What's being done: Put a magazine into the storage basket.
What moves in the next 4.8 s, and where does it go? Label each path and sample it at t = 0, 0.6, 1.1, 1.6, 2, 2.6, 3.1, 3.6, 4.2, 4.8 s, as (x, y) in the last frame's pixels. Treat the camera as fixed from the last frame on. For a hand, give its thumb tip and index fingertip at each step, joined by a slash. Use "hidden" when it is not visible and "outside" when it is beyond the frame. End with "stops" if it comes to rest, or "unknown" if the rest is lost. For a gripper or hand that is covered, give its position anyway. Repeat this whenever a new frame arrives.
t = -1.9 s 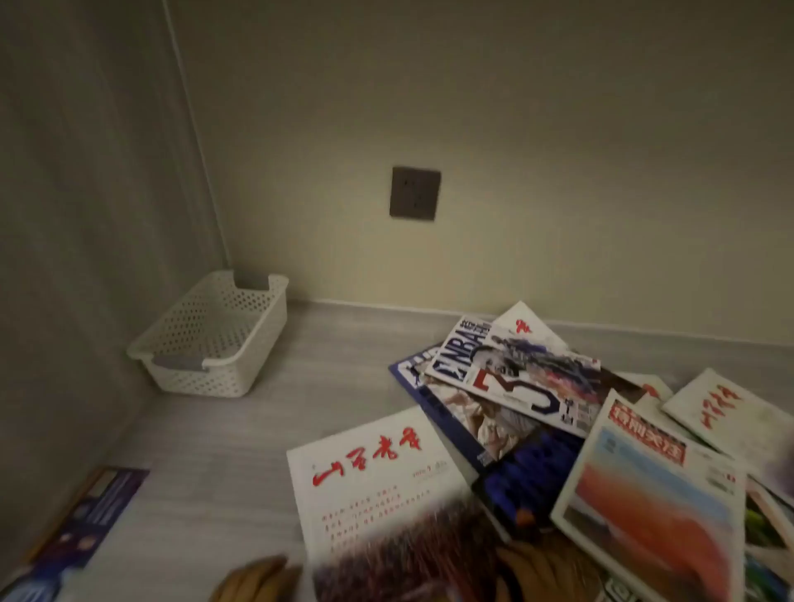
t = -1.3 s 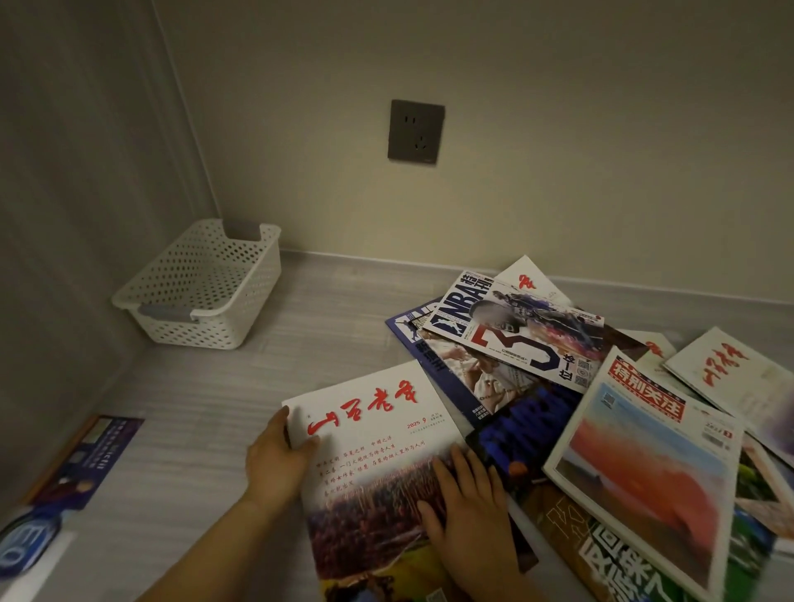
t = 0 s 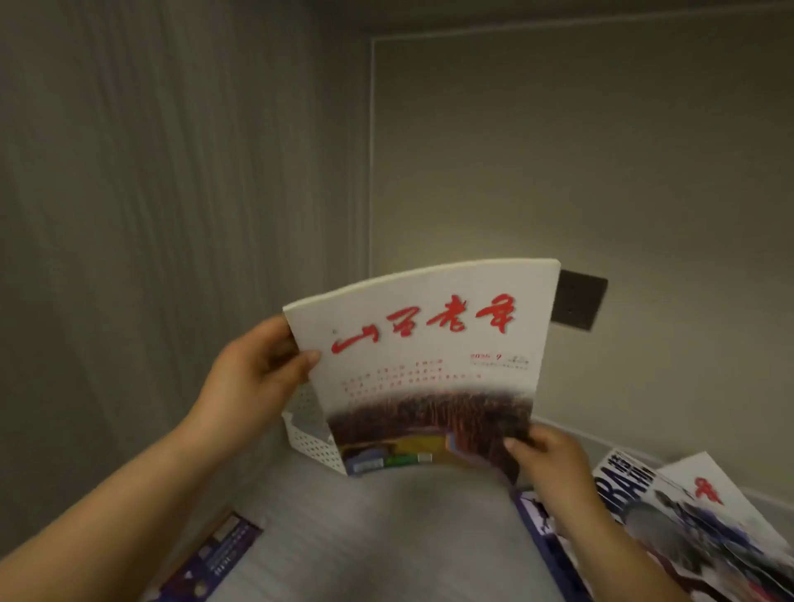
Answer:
white magazine with red calligraphy title: (428, 372) (348, 355) (335, 339) (322, 334) (315, 339) stops
white NBA magazine with large 3: (682, 540) (682, 540) (682, 540) (682, 540) (682, 540) (682, 540) (643, 553) (646, 558) (603, 471) (490, 387)
dark blue and green NBA magazine: outside outside outside outside outside outside outside outside (644, 536) (481, 346)
left hand: (315, 353)/(330, 325) (266, 337)/(271, 319) (282, 351)/(265, 296) (291, 416)/(291, 367) (309, 410)/(319, 410) (538, 578)/(546, 555) (584, 529)/(560, 516) (596, 508)/(569, 501) (607, 424)/(632, 413) (432, 339)/(449, 321)
right hand: (505, 443)/(498, 443) (399, 342)/(398, 345) (335, 347)/(363, 333) (317, 335)/(336, 324) (364, 369)/(367, 360) outside/(727, 585) outside/(725, 594) outside/(722, 594) (723, 523)/(742, 481) (558, 407)/(553, 411)

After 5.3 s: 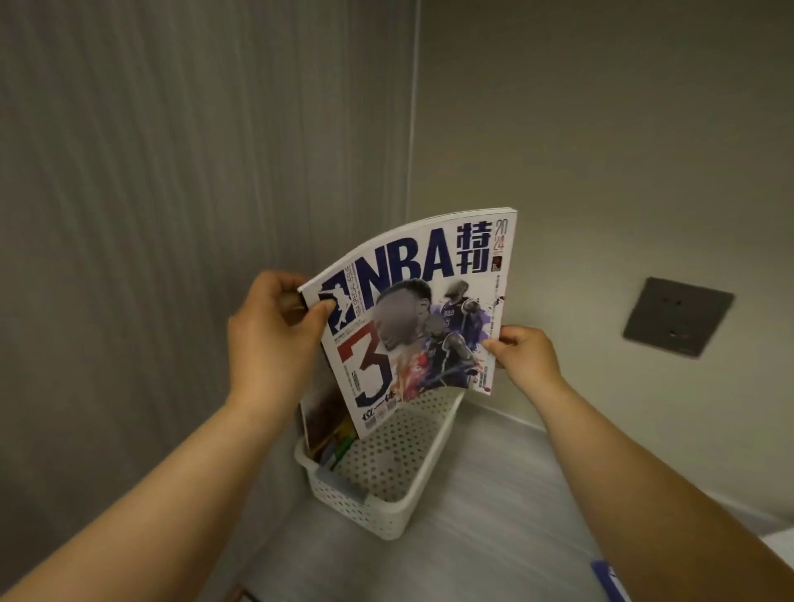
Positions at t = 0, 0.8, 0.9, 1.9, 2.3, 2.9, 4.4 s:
white NBA magazine with large 3: (416, 323) (378, 379) (375, 378) (350, 367) (343, 364) stops
left hand: (331, 292)/(313, 290) (336, 362)/(329, 340) (335, 378)/(326, 358) (318, 414)/(311, 411) (317, 412)/(307, 415) (430, 550)/(434, 543) outside
right hand: (483, 338)/(478, 338) (399, 343)/(413, 319) (400, 345)/(405, 322) (358, 365)/(372, 331) (346, 357)/(364, 328) (478, 456)/(473, 424) outside

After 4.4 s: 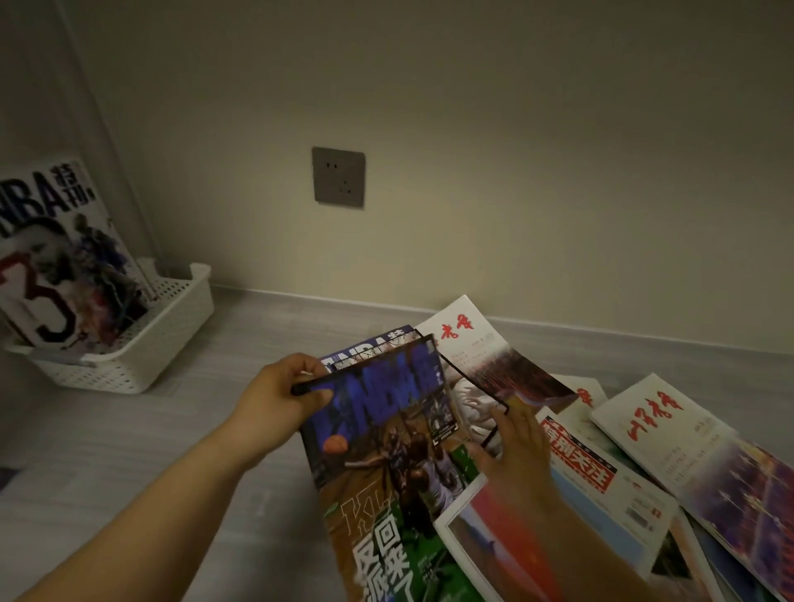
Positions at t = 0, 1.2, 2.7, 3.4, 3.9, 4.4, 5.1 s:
dark blue and green NBA magazine: hidden hidden (99, 266) (99, 270) (82, 269) stops
left hand: (328, 391)/(326, 382) outside (27, 304)/(9, 295) (21, 309)/(10, 307) (11, 339)/(2, 312) (263, 417)/(281, 412) (395, 431)/(361, 403)
right hand: (459, 433)/(488, 397) (139, 199)/(145, 193) (25, 268)/(72, 234) (94, 247)/(99, 228) (116, 248)/(136, 225) (358, 357)/(361, 341) (476, 448)/(484, 414)

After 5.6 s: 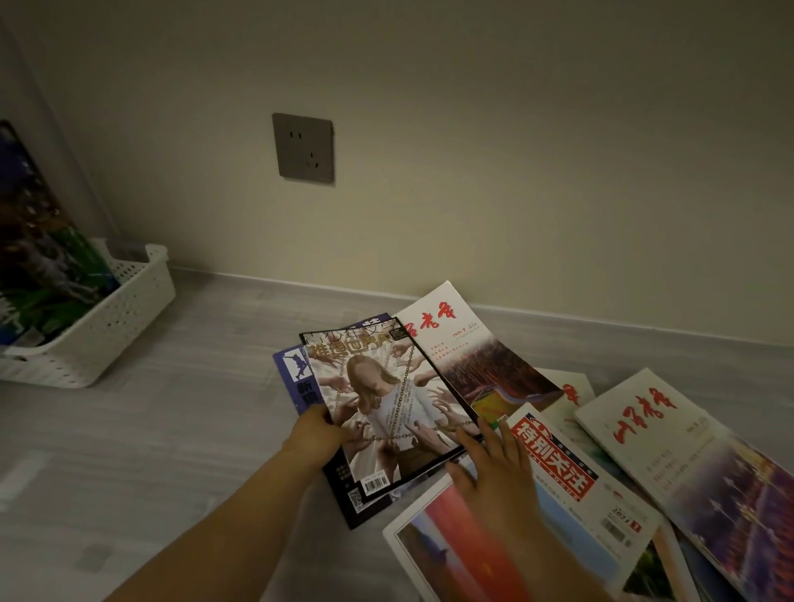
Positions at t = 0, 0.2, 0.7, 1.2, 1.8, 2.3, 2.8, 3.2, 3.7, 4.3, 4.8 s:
small magazine with girl and reaching hands: (387, 403) (385, 390) (294, 291) (87, 213) (54, 265) (50, 264) (50, 267) (49, 266) (44, 265) (18, 259) (18, 259)
left hand: (355, 433)/(343, 425) (346, 420)/(339, 397) (197, 342)/(185, 313) outside outside outside outside outside outside (105, 401)/(117, 391) (302, 459)/(295, 414)
right hand: (446, 454)/(455, 416) (449, 446)/(456, 410) (333, 305)/(314, 291) (119, 210)/(112, 201) (80, 248)/(53, 242) (21, 268)/(73, 233) (10, 267)/(31, 233) (38, 241)/(42, 220) (39, 245)/(57, 219) (252, 306)/(250, 291) (383, 439)/(423, 402)

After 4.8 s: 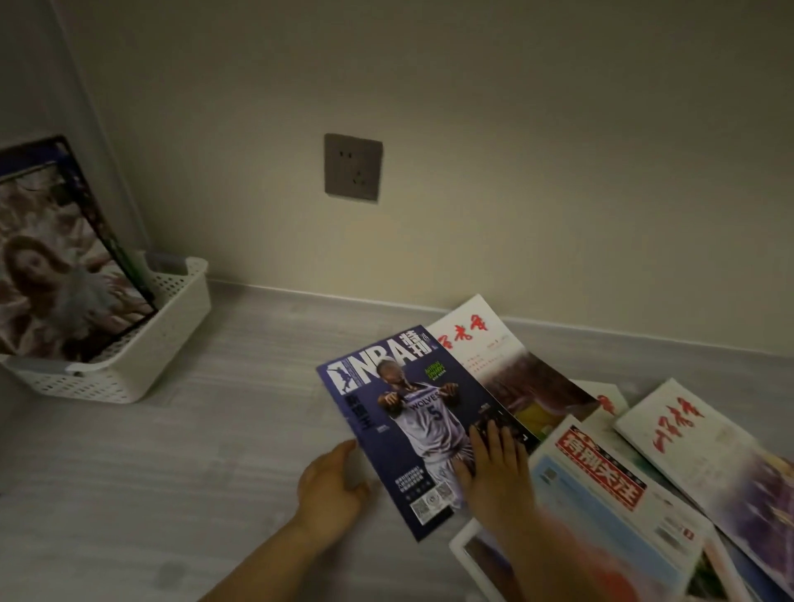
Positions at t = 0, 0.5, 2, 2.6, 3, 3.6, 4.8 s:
purple NBA magazine with Wolves player: (422, 422) (432, 413) (147, 194) (121, 221) (131, 250) (97, 265) (86, 263)
left hand: (367, 473)/(353, 428) (369, 410)/(363, 402) (4, 265)/outside (10, 294)/(12, 268) (20, 328)/outside (4, 322)/outside (65, 375)/(71, 361)
right hand: (453, 452)/(473, 414) (454, 452)/(472, 415) (202, 236)/(192, 222) (149, 229)/(141, 216) (152, 263)/(146, 248) (71, 260)/(76, 239) (201, 307)/(201, 276)

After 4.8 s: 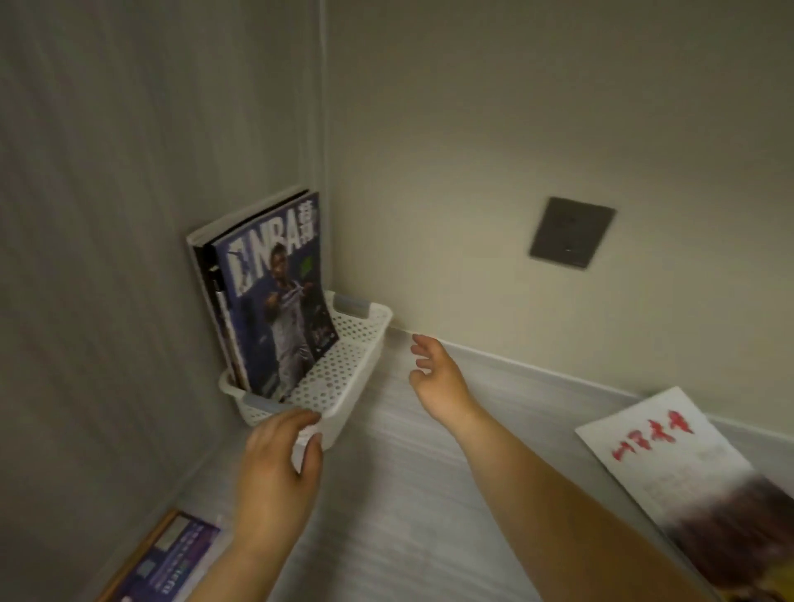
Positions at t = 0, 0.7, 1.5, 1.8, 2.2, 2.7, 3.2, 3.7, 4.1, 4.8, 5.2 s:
white-bordered magazine with red and blue cover: hidden outside outside outside (573, 442) (364, 270) (316, 306) (297, 303) (290, 310) (278, 303) (278, 303)
left hand: (316, 437)/(317, 420) outside outside outside (485, 525)/(525, 504) (279, 362)/(285, 340) (256, 379)/(260, 375) (263, 376)/(229, 339) (252, 374)/(228, 340) (411, 508)/(416, 500) (612, 601)/outside
right hand: (413, 371)/(409, 335) outside outside outside (636, 475)/(621, 429) (409, 267)/(404, 238) (342, 285)/(337, 271) (298, 304)/(324, 280) (286, 319)/(298, 289) (507, 402)/(502, 379) (785, 548)/(788, 515)

